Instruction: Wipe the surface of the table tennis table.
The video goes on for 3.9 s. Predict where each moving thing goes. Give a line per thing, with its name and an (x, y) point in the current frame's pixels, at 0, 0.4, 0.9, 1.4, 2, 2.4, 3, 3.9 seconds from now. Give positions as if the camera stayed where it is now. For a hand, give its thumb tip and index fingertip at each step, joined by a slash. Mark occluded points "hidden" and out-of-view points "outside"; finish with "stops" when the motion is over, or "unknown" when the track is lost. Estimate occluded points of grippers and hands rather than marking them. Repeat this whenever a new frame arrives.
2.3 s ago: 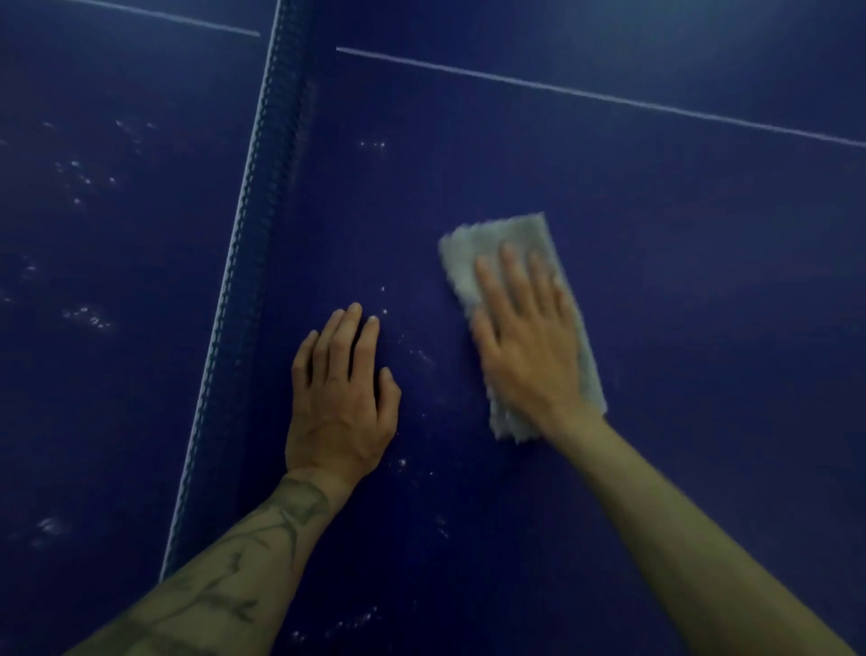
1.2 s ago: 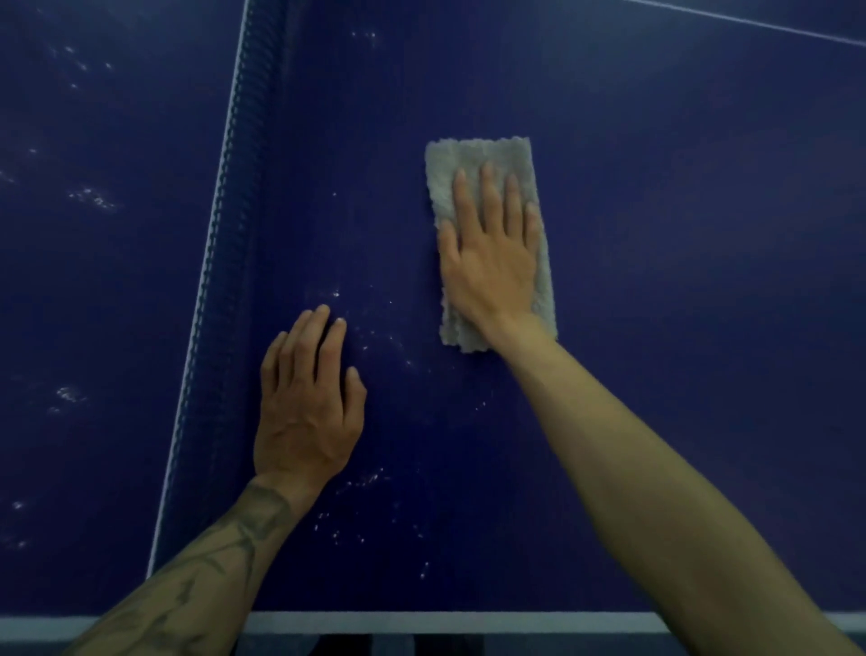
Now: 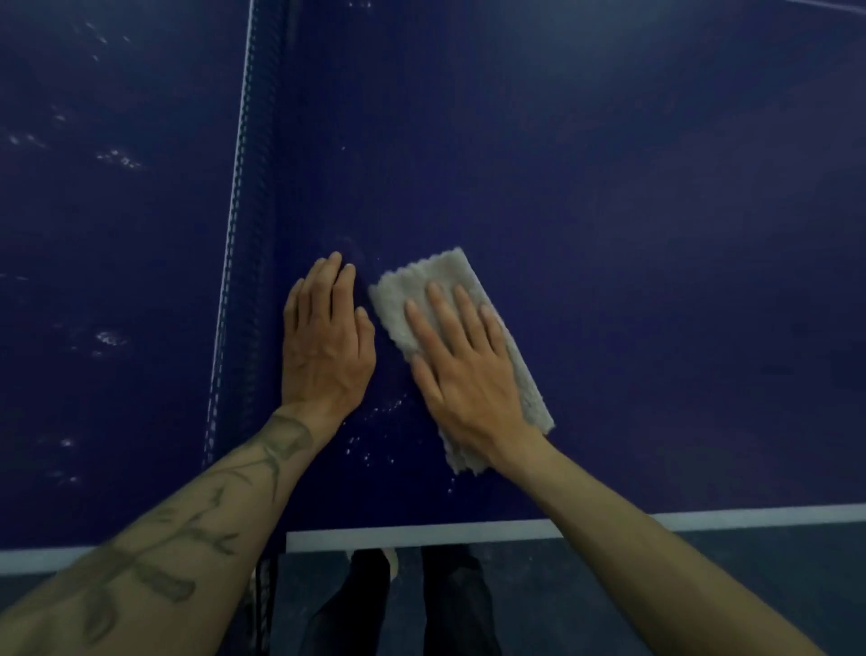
gray cleaning cloth: (460, 358) (437, 412) (408, 463) (411, 361) (457, 203) (412, 110) (380, 8) (366, 45)
left hand: (350, 308)/(340, 268) (334, 357)/(330, 317) (343, 357)/(329, 317) (343, 353)/(333, 314) (320, 211)/(302, 177) (324, 214)/(301, 178) (324, 203)/(301, 179) (323, 203)/(302, 179)
right hand: (422, 352)/(420, 298) (398, 393)/(415, 339) (363, 444)/(383, 388) (370, 345)/(377, 292) (416, 188)/(415, 140) (370, 102)/(365, 54) outside (311, 44)/outside

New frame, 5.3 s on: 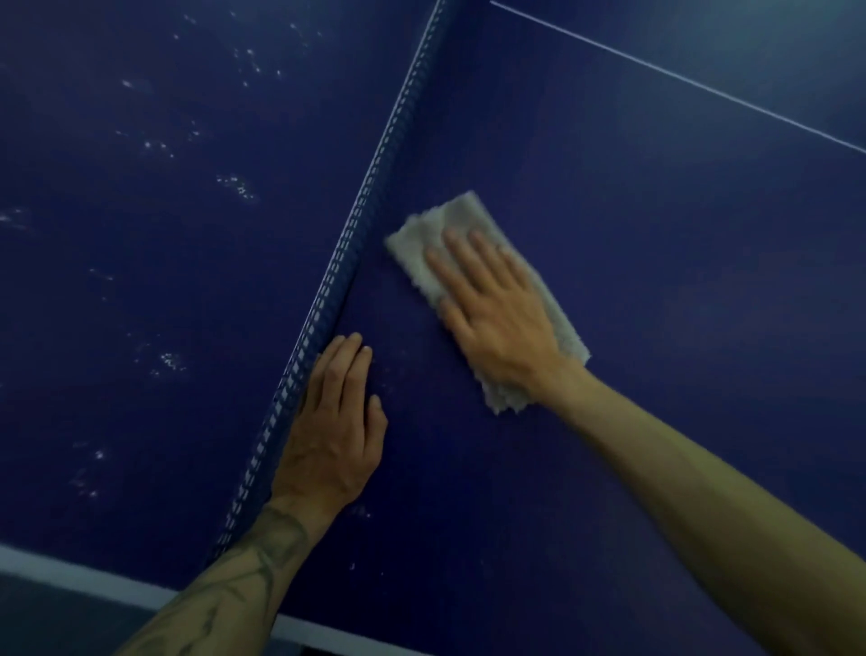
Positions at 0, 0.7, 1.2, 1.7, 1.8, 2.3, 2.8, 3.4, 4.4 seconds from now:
gray cleaning cloth: (487, 302) (450, 298) (468, 361) (496, 335) (441, 399) (409, 411) (417, 512) (499, 627) (315, 607)
left hand: (366, 390)/(354, 346) (363, 391)/(356, 350) (352, 433)/(347, 392) (347, 454)/(341, 409) (347, 453)/(340, 409) (336, 460)/(329, 417) (322, 497)/(320, 462) (327, 519)/(323, 481) outside/(249, 623)
right hand: (443, 295)/(434, 243) (404, 283)/(407, 229) (429, 343)/(436, 287) (461, 311)/(474, 258) (401, 396)/(393, 339) (359, 416)/(342, 361) (372, 504)/(361, 446) (472, 583)/(510, 528) (257, 607)/(268, 536)

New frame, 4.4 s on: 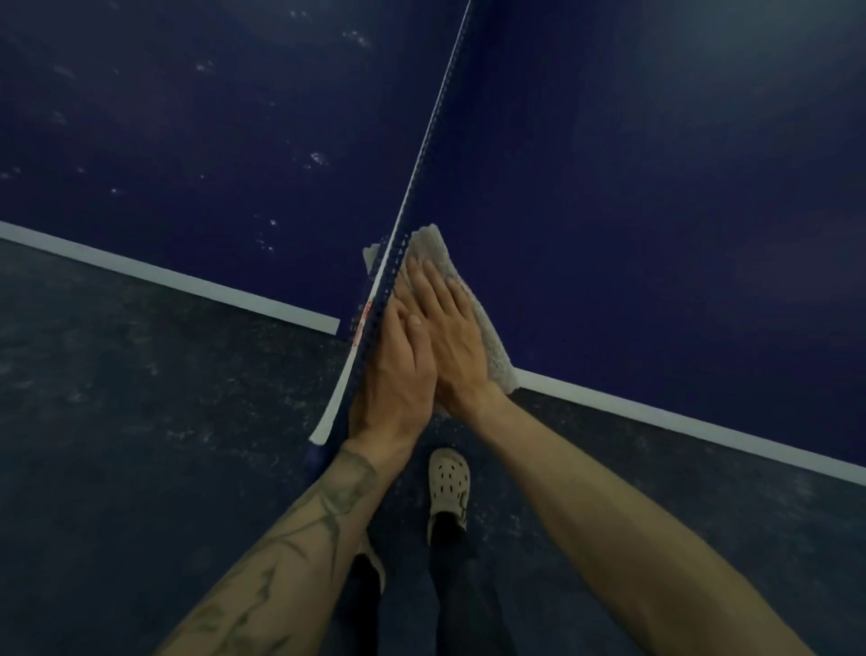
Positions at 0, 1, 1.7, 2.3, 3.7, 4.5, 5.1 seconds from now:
gray cleaning cloth: (440, 322) (246, 468) (204, 221) (326, 12) outside outside outside
left hand: (410, 314)/(399, 305) (168, 520)/(182, 491) (149, 236)/(163, 187) (231, 26)/outside outside stops
right hand: (398, 315)/(403, 265) (250, 475)/(258, 446) (203, 220)/(235, 190) outside outside outside outside

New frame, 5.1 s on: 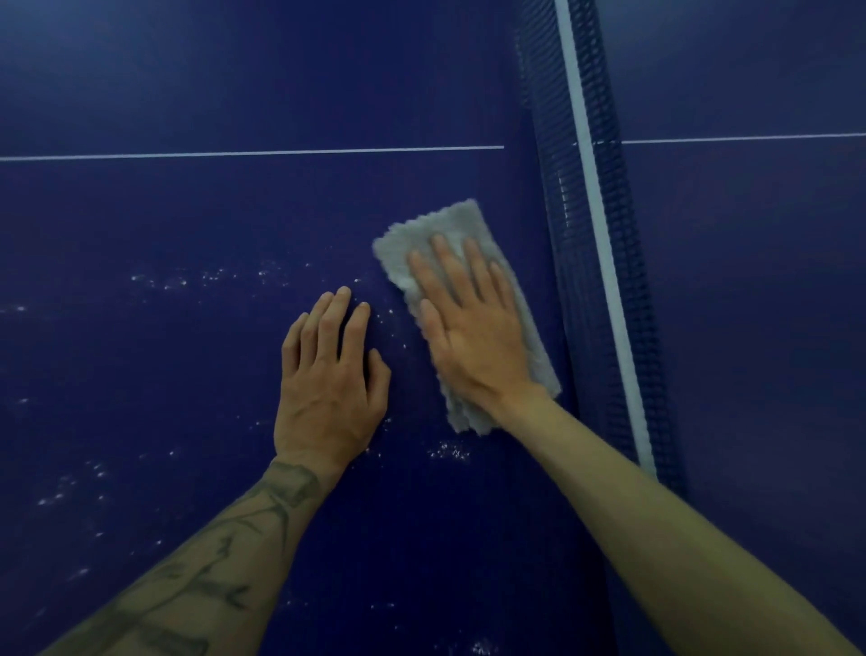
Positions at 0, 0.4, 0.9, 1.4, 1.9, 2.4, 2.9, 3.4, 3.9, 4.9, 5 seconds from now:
gray cleaning cloth: (467, 317) (460, 346) (508, 384) (525, 417) (528, 396) (528, 435) (536, 483) (535, 513) (519, 557) (471, 609) outside
left hand: (365, 349)/(352, 304) (364, 350)/(352, 305) (358, 350)/(349, 307) (333, 481)/(305, 435) (330, 482)/(305, 433) (332, 480)/(306, 432) (329, 481)/(306, 435) (330, 489)/(309, 439) (326, 649)/(309, 599) (325, 651)/(308, 589) (325, 651)/(307, 587)
right hand: (427, 301)/(425, 248) (419, 329)/(421, 273) (468, 363)/(473, 308) (485, 390)/(500, 334) (494, 369)/(514, 317) (496, 407)/(520, 354) (505, 450)/(538, 399) (502, 484)/(532, 430) (480, 533)/(509, 473) (425, 585)/(434, 519) (424, 649)/(417, 587)

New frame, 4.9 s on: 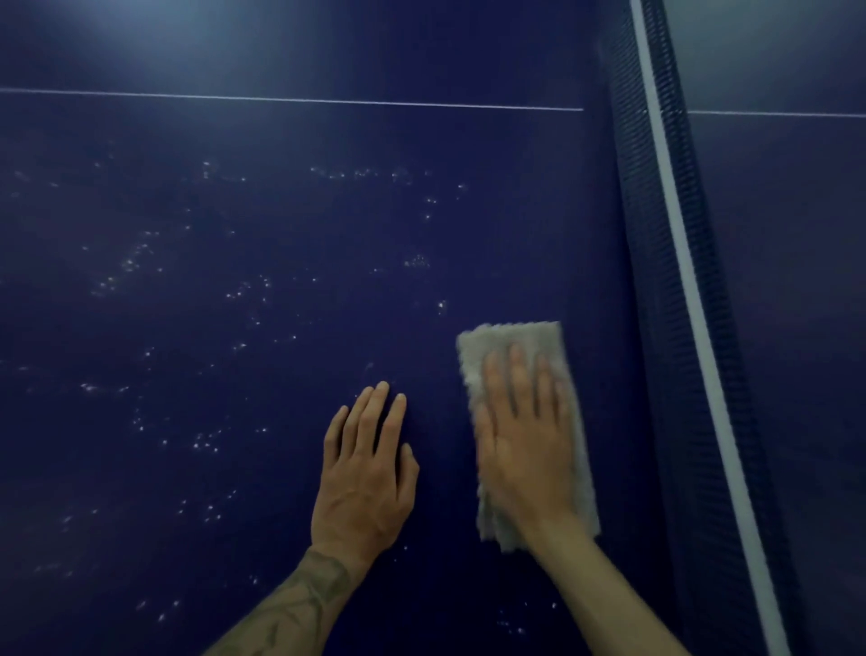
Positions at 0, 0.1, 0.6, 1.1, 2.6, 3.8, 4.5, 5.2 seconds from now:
gray cleaning cloth: (526, 434) (521, 486) (561, 515) (613, 571) (532, 576) (377, 444) (477, 327) (394, 268)
left hand: (399, 447)/(392, 400) (399, 447)/(391, 399) (401, 445)/(393, 398) (393, 514)/(384, 460) (329, 507)/(331, 453) (293, 453)/(294, 405) (307, 314)/(295, 276) (304, 312)/(294, 274)
right hand: (488, 407)/(502, 356) (481, 468)/(481, 412) (519, 490)/(516, 435) (565, 535)/(574, 473) (505, 531)/(545, 484) (344, 419)/(359, 368) (451, 296)/(474, 256) (359, 253)/(367, 211)

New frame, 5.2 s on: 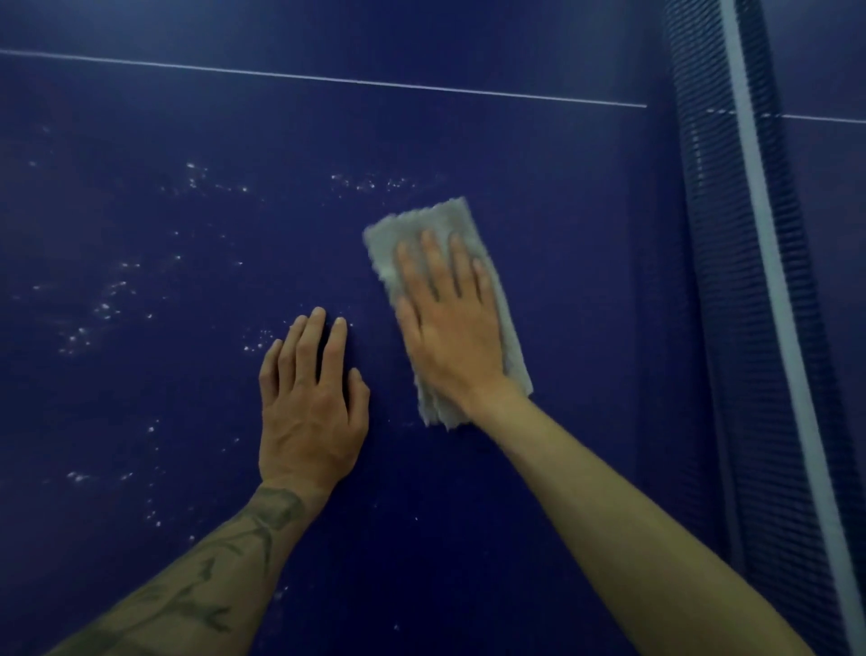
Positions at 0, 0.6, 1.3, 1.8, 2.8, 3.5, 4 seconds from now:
gray cleaning cloth: (448, 311) (472, 279) (452, 183) (425, 166) (392, 255) (403, 357) (434, 364)
left hand: (346, 369)/(327, 321) (346, 370)/(327, 323) (347, 371)/(329, 322) (348, 371)/(330, 323) (264, 387)/(242, 341) stops
right hand: (407, 295)/(412, 240) (431, 268)/(426, 218) (413, 154)/(427, 108) (383, 140)/(395, 92) (347, 232)/(361, 178) (363, 341)/(364, 287) (398, 341)/(406, 288)

